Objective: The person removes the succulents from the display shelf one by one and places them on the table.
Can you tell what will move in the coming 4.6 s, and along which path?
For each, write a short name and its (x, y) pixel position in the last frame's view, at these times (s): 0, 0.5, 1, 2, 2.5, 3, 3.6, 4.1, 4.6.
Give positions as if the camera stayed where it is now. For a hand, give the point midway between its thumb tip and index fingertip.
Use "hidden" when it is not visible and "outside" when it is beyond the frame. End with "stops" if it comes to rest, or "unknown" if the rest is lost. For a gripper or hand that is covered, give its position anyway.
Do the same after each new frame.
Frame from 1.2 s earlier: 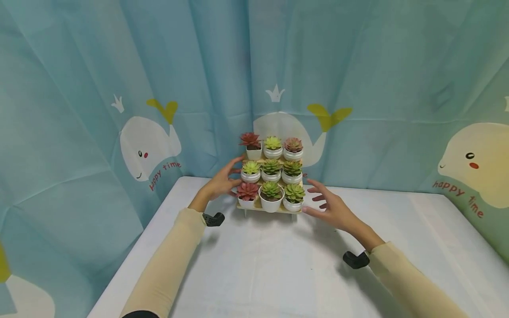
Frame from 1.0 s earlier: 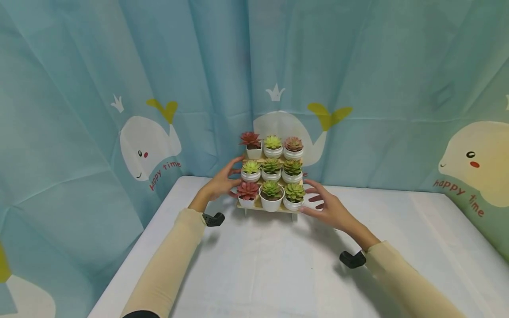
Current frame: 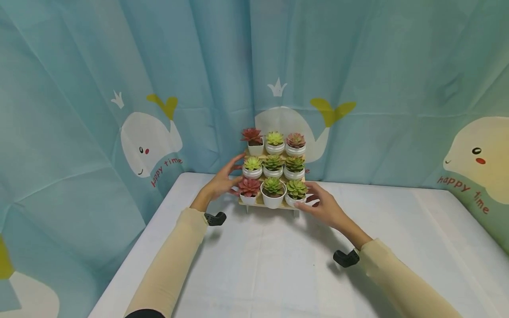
green succulent in small ribbed white pot: (296, 193) (295, 194) (296, 193) (305, 188) (307, 188) (315, 186) (329, 184) (335, 183) (337, 182)
right hand: (298, 194) (298, 195) (297, 195) (306, 189) (308, 189) (316, 187) (331, 186) (338, 185) (340, 184)

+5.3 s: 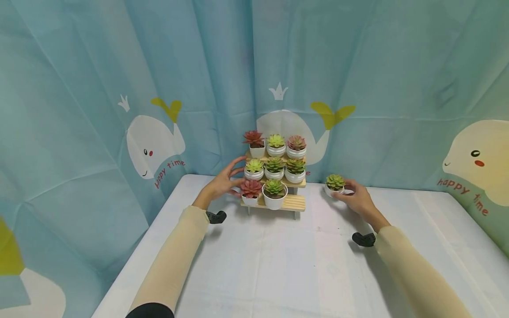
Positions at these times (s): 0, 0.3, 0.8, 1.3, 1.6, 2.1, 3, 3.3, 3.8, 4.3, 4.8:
right hand: (337, 188) (336, 188) (337, 189) (336, 188) (336, 188) (338, 187) (345, 187) (349, 187) (349, 190) (341, 190) (323, 190)

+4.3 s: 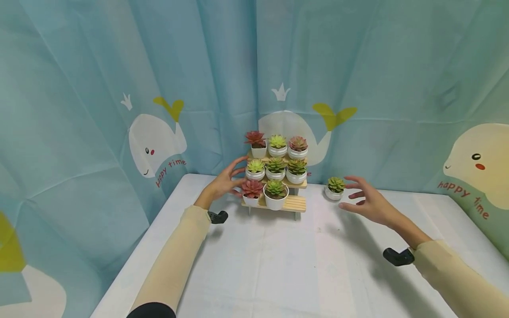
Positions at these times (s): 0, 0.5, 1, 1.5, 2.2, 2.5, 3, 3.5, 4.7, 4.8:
right hand: (342, 191) (324, 191) (306, 192) (290, 195) (280, 193) (279, 191) (279, 191) (279, 191) (287, 192) (288, 193)

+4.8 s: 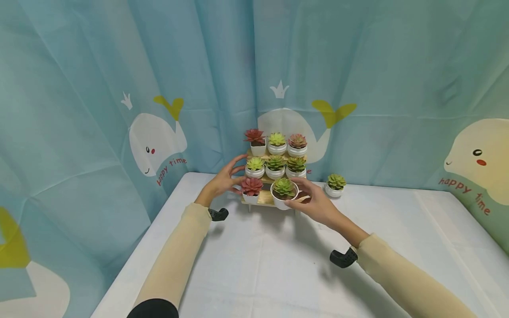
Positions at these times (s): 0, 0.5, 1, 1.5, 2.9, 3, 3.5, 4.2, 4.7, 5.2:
green succulent in wide white pot: (284, 193) (302, 196) (323, 193) (349, 190) (366, 186) stops
right hand: (288, 191) (305, 193) (326, 193) (355, 190) (371, 184) stops

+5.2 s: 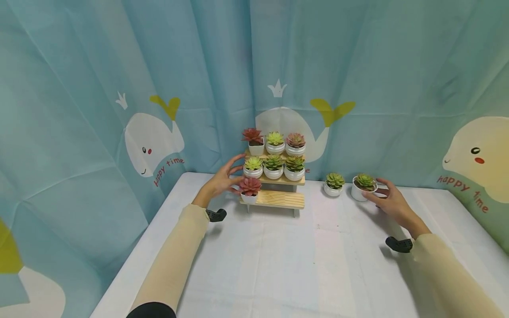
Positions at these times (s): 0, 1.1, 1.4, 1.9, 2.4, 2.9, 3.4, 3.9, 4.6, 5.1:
right hand: (372, 186) (377, 188) (373, 188) (363, 184) (344, 182) (323, 183) (304, 187) (284, 191) (265, 193) (258, 192)

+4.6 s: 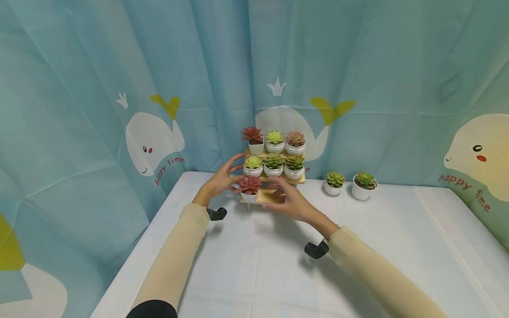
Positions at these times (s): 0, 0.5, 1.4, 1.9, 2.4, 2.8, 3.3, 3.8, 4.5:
pink succulent in square white pot: (250, 189) (250, 189) (249, 189) (249, 189) (250, 188) (252, 189) (258, 191) (276, 197) (317, 194)
right hand: (264, 192) (258, 191) (254, 190) (253, 190) (254, 190) (256, 190) (262, 192) (281, 198) (321, 195)

